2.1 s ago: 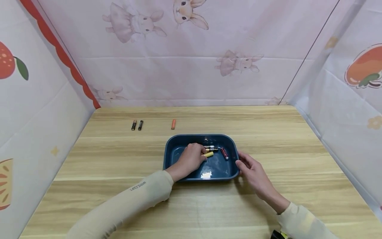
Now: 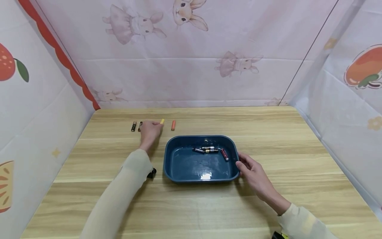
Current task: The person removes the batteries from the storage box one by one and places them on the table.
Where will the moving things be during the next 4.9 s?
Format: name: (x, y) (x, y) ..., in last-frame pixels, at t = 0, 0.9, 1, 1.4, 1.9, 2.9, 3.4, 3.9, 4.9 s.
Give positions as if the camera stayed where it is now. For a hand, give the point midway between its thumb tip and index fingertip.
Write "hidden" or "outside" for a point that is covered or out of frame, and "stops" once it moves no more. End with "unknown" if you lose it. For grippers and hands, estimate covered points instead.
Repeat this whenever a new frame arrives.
left hand: (159, 125) (164, 127) (165, 127) (166, 128) (165, 128) (162, 117) (193, 125) (197, 142) (196, 153)

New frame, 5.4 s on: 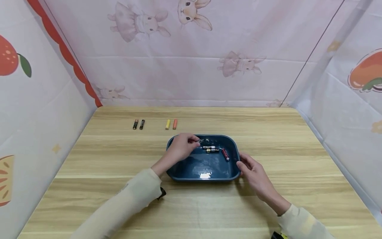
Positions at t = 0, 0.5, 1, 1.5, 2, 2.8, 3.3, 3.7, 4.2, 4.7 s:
black battery: (201, 141) (170, 114) (156, 116) (158, 120) (162, 123) stops
left hand: (197, 142) (167, 116) (154, 117) (157, 121) (159, 125) (161, 125) (161, 126) (158, 122) (175, 112) (208, 139)

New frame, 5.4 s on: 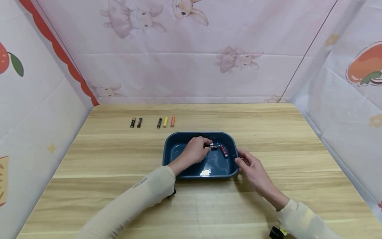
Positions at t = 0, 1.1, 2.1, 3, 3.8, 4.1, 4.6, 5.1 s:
black and gold battery: (211, 147) (211, 149) (208, 154) (207, 159) (199, 129) (172, 100) (150, 105) (150, 119)
left hand: (209, 145) (208, 148) (209, 155) (205, 159) (194, 132) (168, 104) (148, 108) (149, 121)

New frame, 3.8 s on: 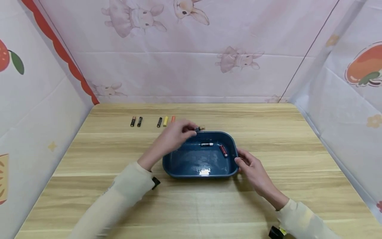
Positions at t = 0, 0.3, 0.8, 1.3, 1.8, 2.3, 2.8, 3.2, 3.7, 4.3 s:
black and gold battery: (199, 129) (172, 99) (150, 104) (150, 118) (154, 121) (154, 121) (154, 122) (155, 122) (154, 123) hidden
left hand: (194, 131) (169, 103) (148, 107) (149, 121) (152, 123) (152, 125) (153, 125) (152, 126) (152, 123) (164, 109)

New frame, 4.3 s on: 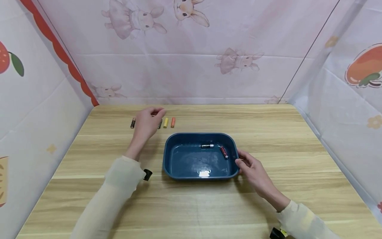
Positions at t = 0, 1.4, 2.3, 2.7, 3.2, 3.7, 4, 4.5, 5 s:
black and silver battery: (207, 146) (206, 150) (207, 144) (180, 114) (144, 103) (141, 115) (144, 119) (147, 123) (148, 123)
left hand: (164, 110) (202, 150) (200, 147) (175, 119) (143, 107) (140, 118) (143, 123) (146, 126) (147, 127)

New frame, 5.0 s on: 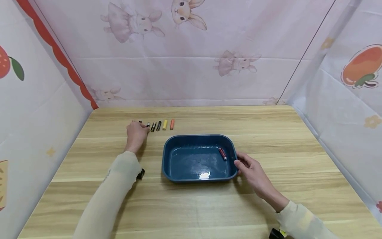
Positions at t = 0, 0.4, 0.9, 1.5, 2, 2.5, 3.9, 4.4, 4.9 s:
dark red battery: (223, 154) (223, 154) (223, 154) (223, 154) (223, 154) (223, 154) (222, 161) (222, 155) (171, 112)
left hand: (146, 129) (147, 128) (146, 127) (143, 126) (162, 114) (209, 138) (218, 160) (218, 157) (169, 114)

